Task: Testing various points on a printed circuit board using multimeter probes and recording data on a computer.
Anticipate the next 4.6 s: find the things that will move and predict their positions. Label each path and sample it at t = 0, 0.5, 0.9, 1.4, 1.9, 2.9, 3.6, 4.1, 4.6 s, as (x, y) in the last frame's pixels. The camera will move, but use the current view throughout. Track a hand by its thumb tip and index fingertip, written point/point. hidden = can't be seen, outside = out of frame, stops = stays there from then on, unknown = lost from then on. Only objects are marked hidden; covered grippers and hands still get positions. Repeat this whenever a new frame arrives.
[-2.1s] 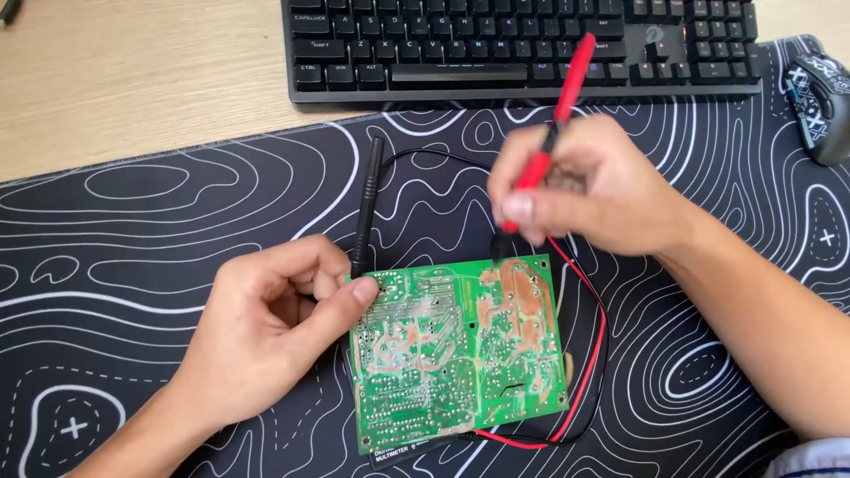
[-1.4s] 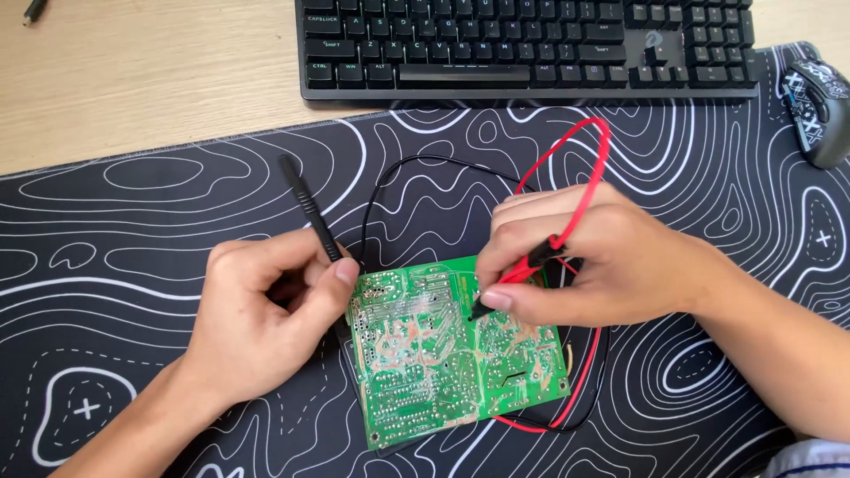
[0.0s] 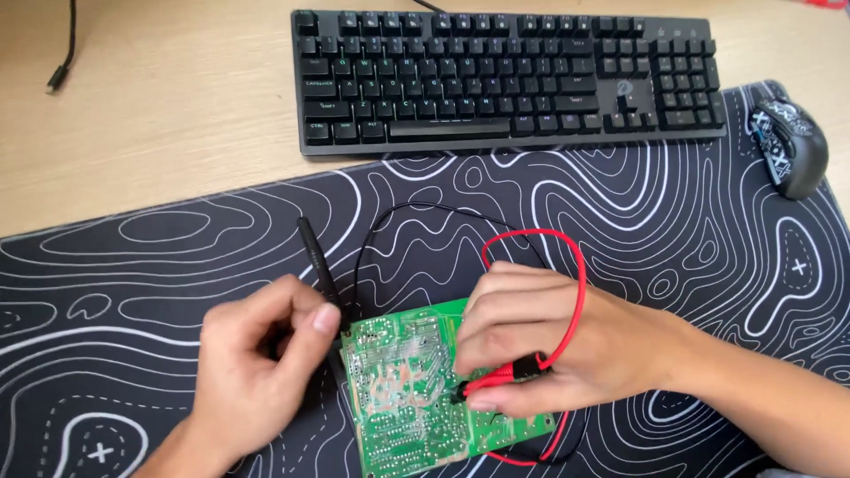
red multimeter probe: (499, 376) (500, 356) (501, 372) (437, 415) (400, 418) (399, 414) (392, 413) (349, 453) (341, 453)
black patterned computer mouse: (790, 146) (790, 146) (790, 146) (790, 146) (783, 140) (775, 145) (778, 144) (780, 144) (789, 175)
left hand: (331, 306)/(316, 343) (339, 314)/(306, 352) (466, 448)/(413, 407) (440, 402)/(417, 410) (423, 400)/(413, 404) (426, 408)/(411, 399) (424, 416)/(403, 405) (404, 434)/(394, 432) (389, 431)/(377, 427)
right hand: (470, 412)/(464, 384) (469, 389)/(452, 343) (466, 401)/(465, 374) (712, 305)/(696, 323) (762, 142)/(795, 99) (753, 145)/(765, 110) (759, 145)/(772, 105) (751, 126)/(777, 89) (494, 139)/(495, 96)

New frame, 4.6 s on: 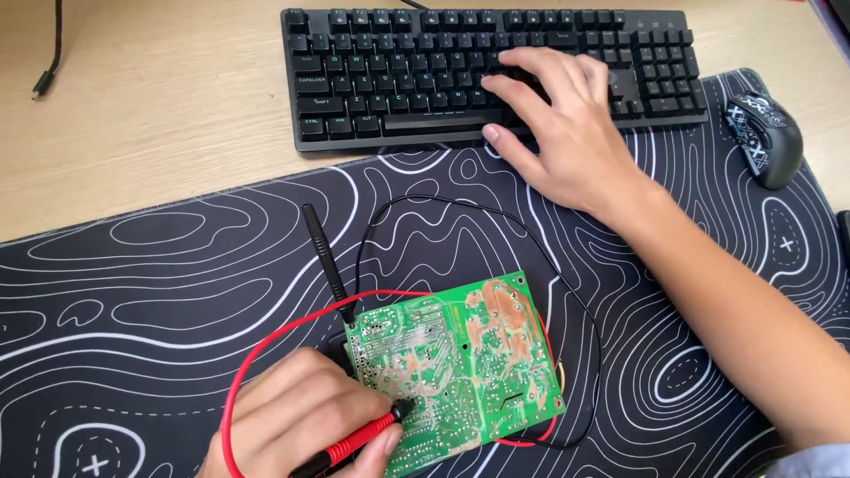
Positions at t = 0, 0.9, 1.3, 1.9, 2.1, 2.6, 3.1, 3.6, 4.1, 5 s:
red multimeter probe: (356, 439) (353, 449) (356, 451) (353, 448) (355, 449) (354, 446) (383, 427) (384, 436) (367, 425) (313, 383)
left hand: (404, 415)/(391, 412) (406, 428)/(394, 413) (407, 432)/(397, 413) (404, 428)/(395, 410) (406, 428)/(397, 410) (404, 425)/(402, 411) (418, 416)/(419, 386) (425, 428)/(423, 399) (406, 409)/(412, 386) (363, 370)/(358, 343)
right hand: (490, 126)/(488, 84) (406, 103)/(394, 57) (389, 159)/(385, 99) (413, 107)/(431, 51) (367, 121)/(367, 61) (427, 124)/(430, 65) (410, 161)/(409, 97) (508, 121)/(521, 74) (522, 117)/(524, 80) (557, 431)/(494, 274)

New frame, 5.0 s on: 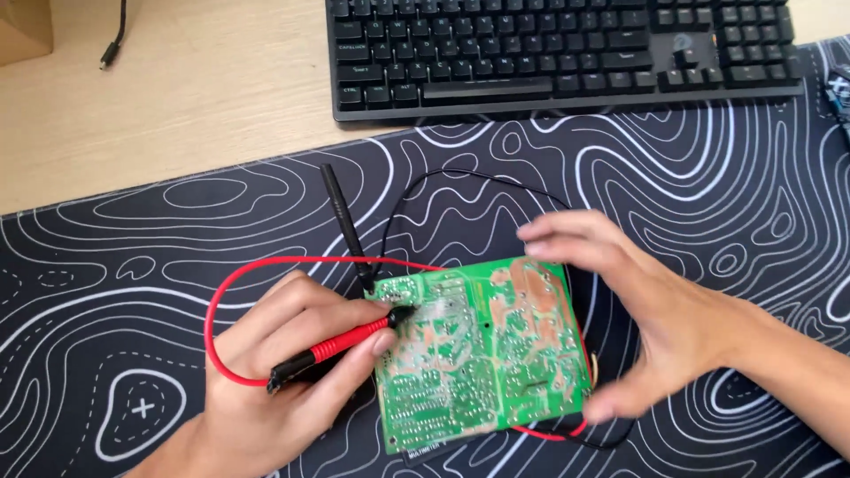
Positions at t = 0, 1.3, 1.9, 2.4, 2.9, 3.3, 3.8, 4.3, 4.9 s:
red multimeter probe: (337, 345) (310, 300) (310, 303) (308, 313) (307, 312) (358, 373) (385, 410) (386, 406) (384, 400)
black patterned computer mouse: (839, 104) (839, 104) (839, 104) (839, 104) (839, 104) outside outside outside outside
left hand: (388, 337)/(385, 310) (359, 314)/(347, 309) (360, 314)/(348, 309) (364, 315)/(333, 319) (361, 315)/(344, 304) (406, 380)/(399, 349) (431, 410)/(432, 384) (434, 405)/(429, 385) (434, 402)/(434, 378)
right hand: (594, 423)/(533, 249) (583, 432)/(525, 266) (582, 430)/(524, 268) (579, 428)/(520, 269) (579, 428)/(522, 269) (754, 102)/(767, 63) (838, 121)/outside (839, 122)/outside outside

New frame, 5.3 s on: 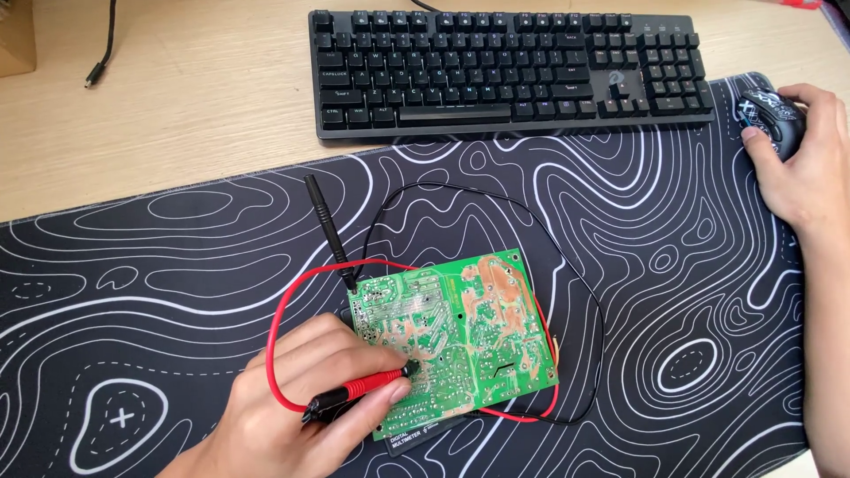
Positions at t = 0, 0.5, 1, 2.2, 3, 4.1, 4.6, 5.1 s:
red multimeter probe: (361, 386) (361, 384) (356, 360) (584, 291) (587, 286) (560, 287) (565, 280) (564, 275)
left hand: (407, 385)/(407, 363) (406, 382)/(407, 363) (398, 362)/(392, 343) (371, 342)/(351, 371) (374, 336)/(361, 360) stops
right hand: (754, 131)/(785, 92) (752, 130)/(787, 87) (761, 124)/(806, 75) (561, 312)/(540, 291) (555, 307)/(542, 281) (551, 300)/(523, 274) (553, 295)/(525, 269) (555, 288)/(528, 265)

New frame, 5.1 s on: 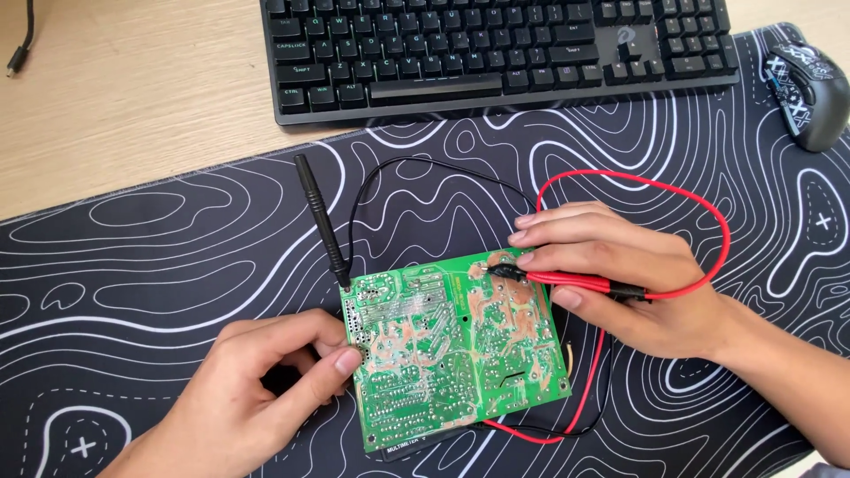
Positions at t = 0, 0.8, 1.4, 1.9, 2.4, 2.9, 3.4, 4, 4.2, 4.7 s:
red multimeter probe: (568, 280) (564, 281) (574, 287) (561, 288) (577, 286) (561, 293) (560, 285) (553, 287) (557, 291) (556, 307)
right hand: (557, 295)/(526, 269) (552, 295)/(522, 268) (559, 299)/(531, 279) (553, 300)/(519, 276) (568, 297)/(533, 278) (553, 303)/(517, 285) (550, 295)/(517, 272) (545, 301)/(513, 279) (548, 303)/(515, 282) (542, 316)/(511, 291)

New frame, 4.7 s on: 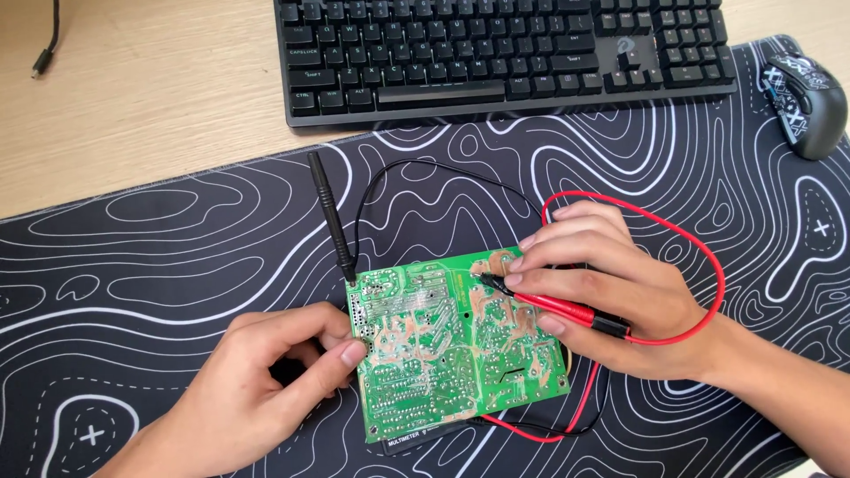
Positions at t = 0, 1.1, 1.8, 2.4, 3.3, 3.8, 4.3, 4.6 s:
red multimeter probe: (555, 305) (519, 319) (514, 324) (514, 342) (524, 359) (526, 384) (527, 385) (532, 402)
right hand: (542, 314)/(511, 290) (517, 334)/(477, 303) (519, 342)/(474, 309) (522, 363)/(477, 320) (532, 382)/(488, 336) (529, 398)/(484, 358) (529, 402)/(483, 359) (535, 412)/(486, 373)

